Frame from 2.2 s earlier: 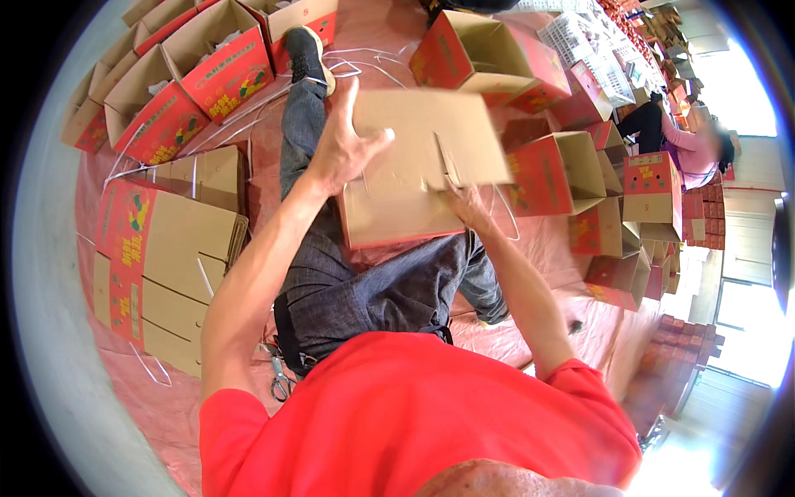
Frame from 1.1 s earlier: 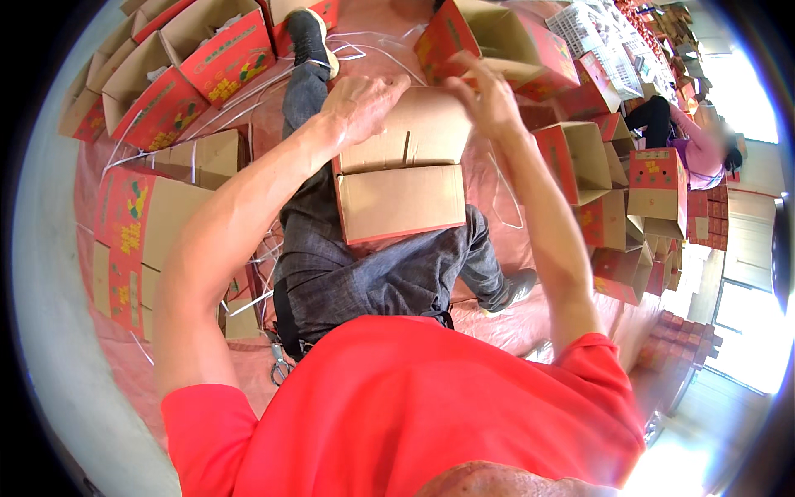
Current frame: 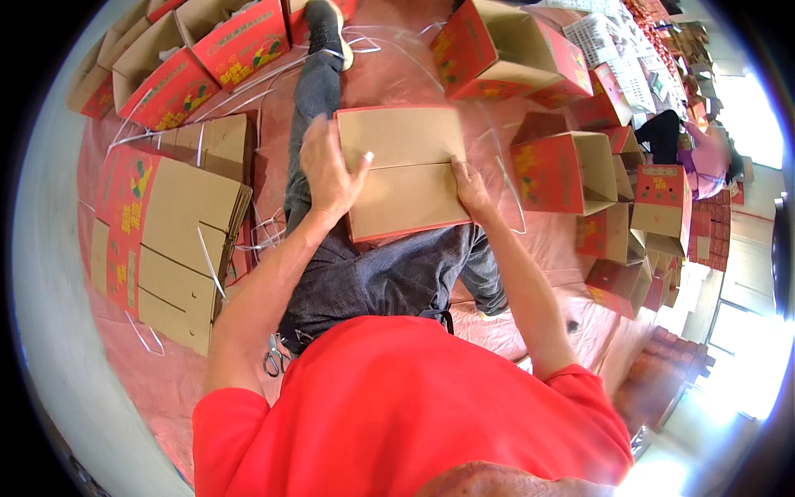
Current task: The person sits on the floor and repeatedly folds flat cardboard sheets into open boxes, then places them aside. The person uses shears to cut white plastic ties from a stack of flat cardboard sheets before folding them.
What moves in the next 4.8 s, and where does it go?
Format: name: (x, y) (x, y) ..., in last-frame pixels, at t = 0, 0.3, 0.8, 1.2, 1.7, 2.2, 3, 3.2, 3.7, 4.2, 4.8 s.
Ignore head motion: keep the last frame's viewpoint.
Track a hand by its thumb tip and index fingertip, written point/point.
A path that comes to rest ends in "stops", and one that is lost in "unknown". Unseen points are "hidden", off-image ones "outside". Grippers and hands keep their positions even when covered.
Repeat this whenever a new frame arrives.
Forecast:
red and brown cardboard fruit box: (401, 171) (417, 142) (436, 131) (421, 121) (423, 133) (415, 129) (570, 70) (663, 112) hidden hidden hidden
left hand: (374, 160)/(348, 125) (386, 132)/(348, 81) (363, 221)/(352, 165) (383, 150)/(373, 118) (394, 199)/(386, 166) (397, 192)/(383, 156) (362, 186)/(358, 167) (371, 188)/(367, 167) (236, 231)/(205, 223) (201, 305)/(171, 319) (233, 312)/(205, 301)
right hand: (455, 158)/(456, 158) (474, 152)/(473, 141) (530, 195)/(531, 180) (474, 144)/(488, 135) (404, 120)/(426, 107) (402, 127)/(420, 102) (611, 169)/(602, 164) (650, 172)/(640, 167) (409, 194)/(409, 185) (406, 208)/(404, 199) (401, 205)/(400, 196)

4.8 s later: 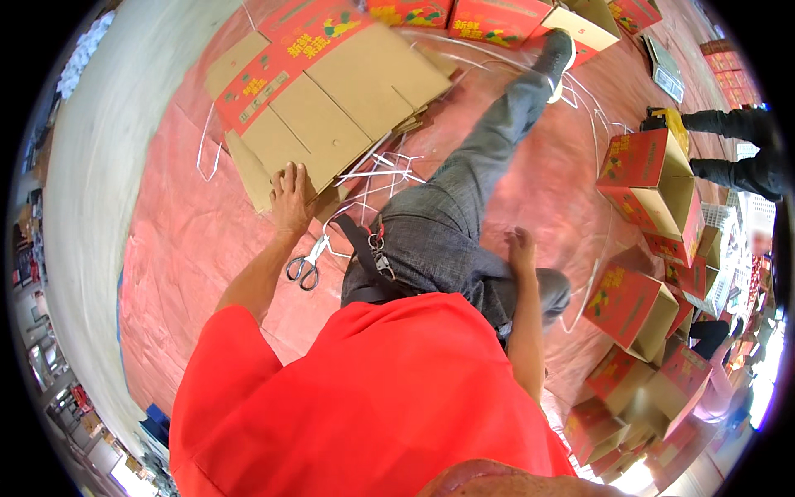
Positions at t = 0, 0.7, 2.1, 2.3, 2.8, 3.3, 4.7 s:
red and brown cardboard fruit box: (320, 97) (350, 4) (627, 295) (628, 287) (632, 284) (636, 257) (617, 240)
left hand: (314, 197)/(301, 166) (306, 64)/(287, 50) (592, 347)/(626, 311) (597, 345)/(603, 311) (620, 284)/(655, 274) (607, 322)/(626, 293) (642, 301)/(645, 273)
right hand: (510, 234)/(513, 227) (516, 225)/(521, 218) (712, 279)/(708, 264) (715, 276)/(712, 263) (711, 283)/(716, 274) (691, 243)/(696, 237) (612, 244)/(618, 228)

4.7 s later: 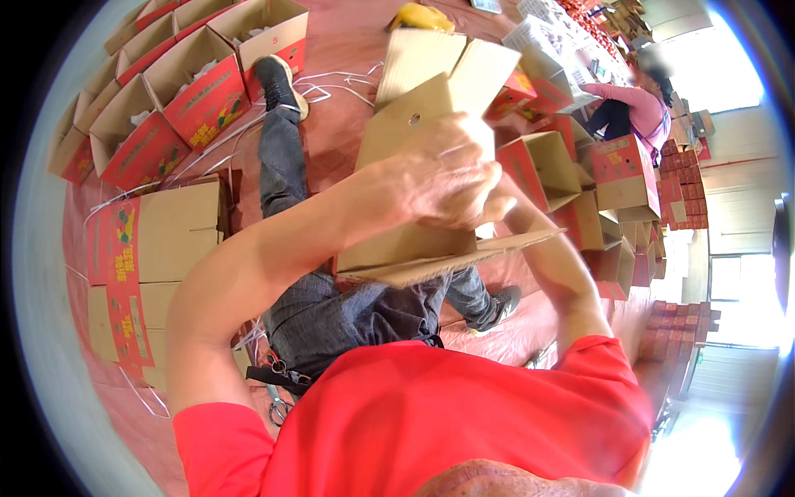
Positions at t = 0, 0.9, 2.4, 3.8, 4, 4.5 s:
red and brown cardboard fruit box: (429, 174) (422, 174) (404, 171) (381, 210) (380, 186) (384, 169)
left hand: (492, 201)/(472, 176) (384, 205)/(386, 165) (380, 219)/(374, 199) (348, 266)/(344, 238) (375, 263)/(361, 226) (367, 190)/(360, 182)
right hand: (430, 180)/(422, 162) (455, 180)/(459, 162) (422, 201)/(422, 173) (442, 256)/(430, 234) (440, 231)/(425, 200) (438, 203)/(424, 176)

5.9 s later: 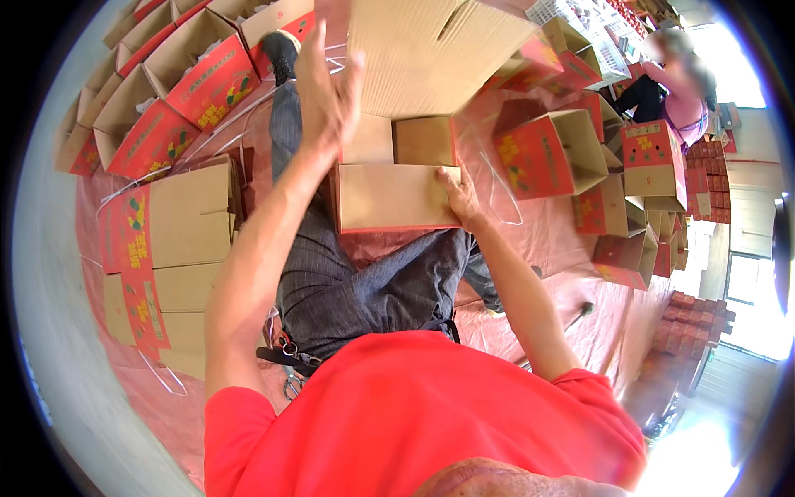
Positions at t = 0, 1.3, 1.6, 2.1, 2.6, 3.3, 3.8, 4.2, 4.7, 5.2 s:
red and brown cardboard fruit box: (397, 162) (402, 153) (399, 159) (400, 158) (394, 168) (381, 195) (387, 188) (418, 49) (393, 123) (393, 122)
left hand: (365, 57)/(329, 27) (375, 105)/(359, 57) (371, 113)/(373, 70) (387, 113)/(396, 78) (391, 122)/(394, 92) (399, 228)/(386, 166) (355, 172)/(312, 153) (350, 174)/(320, 115) (355, 174)/(331, 141) (357, 176)/(360, 172)
right hand: (438, 170)/(449, 155) (433, 169)/(447, 157) (434, 167)/(444, 154) (436, 167)/(453, 140) (431, 108)/(447, 79) (406, 205)/(418, 163) (426, 167)/(427, 158) (462, 166)/(479, 128) (479, 157)/(486, 139) (414, 175)/(416, 168)

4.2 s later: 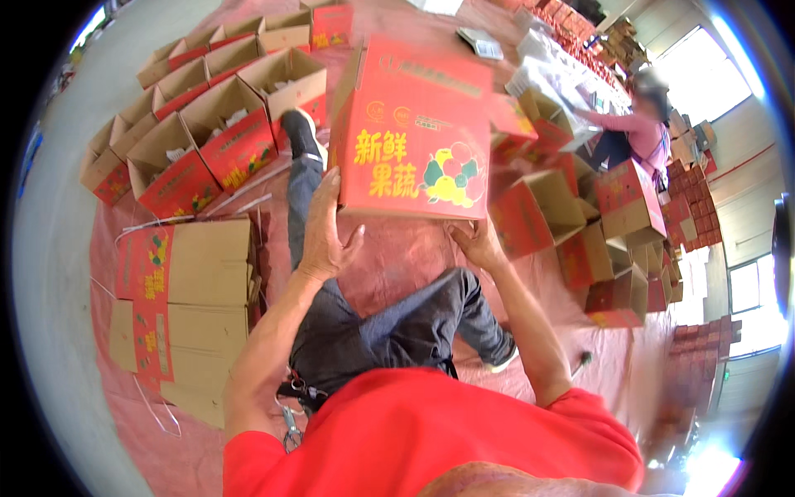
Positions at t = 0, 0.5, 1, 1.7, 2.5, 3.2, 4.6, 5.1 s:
red and brown cardboard fruit box: (414, 130) (395, 193) (395, 194) (399, 240) (403, 232) (557, 107) hidden hidden
red and brown cardboard fruit box: (184, 308) (184, 308) (184, 308) (184, 308) (184, 308) (184, 308) (190, 313) (147, 282)
left hand: (361, 229)/(341, 179) (365, 234)/(345, 207) (365, 239)/(368, 236) (383, 297)/(380, 294) (375, 277)/(369, 253) (330, 272)/(327, 260) (256, 371)/(230, 357) (163, 340)/(150, 322)
right hand: (452, 228)/(464, 194) (467, 222)/(474, 207) (413, 238)/(414, 233) (365, 242)/(396, 221) (446, 253)/(448, 250) (587, 174)/(573, 164) (396, 280)/(394, 276) (387, 273)/(386, 266)

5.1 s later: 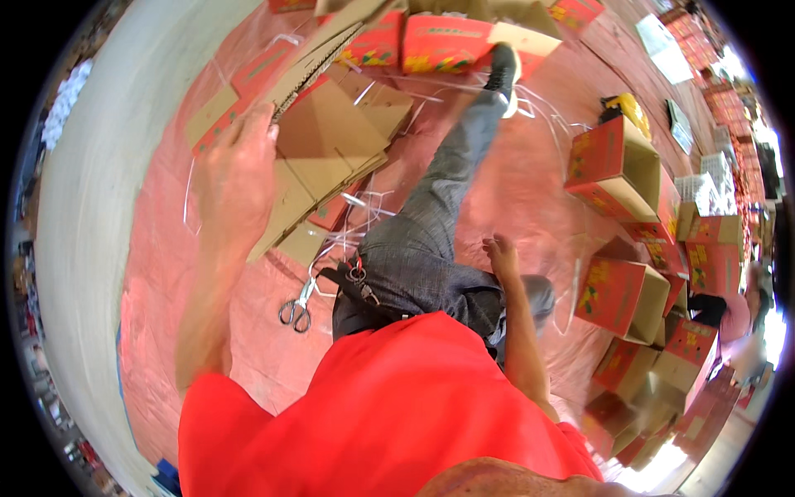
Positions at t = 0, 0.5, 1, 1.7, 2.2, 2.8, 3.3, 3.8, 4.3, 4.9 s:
red and brown cardboard fruit box: (288, 77) (619, 132) (604, 275) (613, 284) (612, 292) (601, 271) (617, 258) (606, 237) (561, 232) (551, 232)
left hand: (270, 136)/(271, 109) (642, 60)/(655, 42) (592, 290)/(597, 275) (584, 323)/(593, 301) (586, 295)/(612, 272) (594, 240)/(589, 233) (605, 277)/(602, 268) (613, 285)/(615, 258) (580, 275)/(593, 268) (527, 238)/(542, 213)
right hand: (489, 239)/(492, 233) (702, 242)/(705, 237) (699, 272)/(687, 263) (692, 255)/(677, 241) (686, 254)/(682, 243) (675, 299)/(679, 288) (688, 282)/(679, 272) (664, 240)/(656, 232) (571, 225)/(584, 202) (565, 249)/(569, 239)

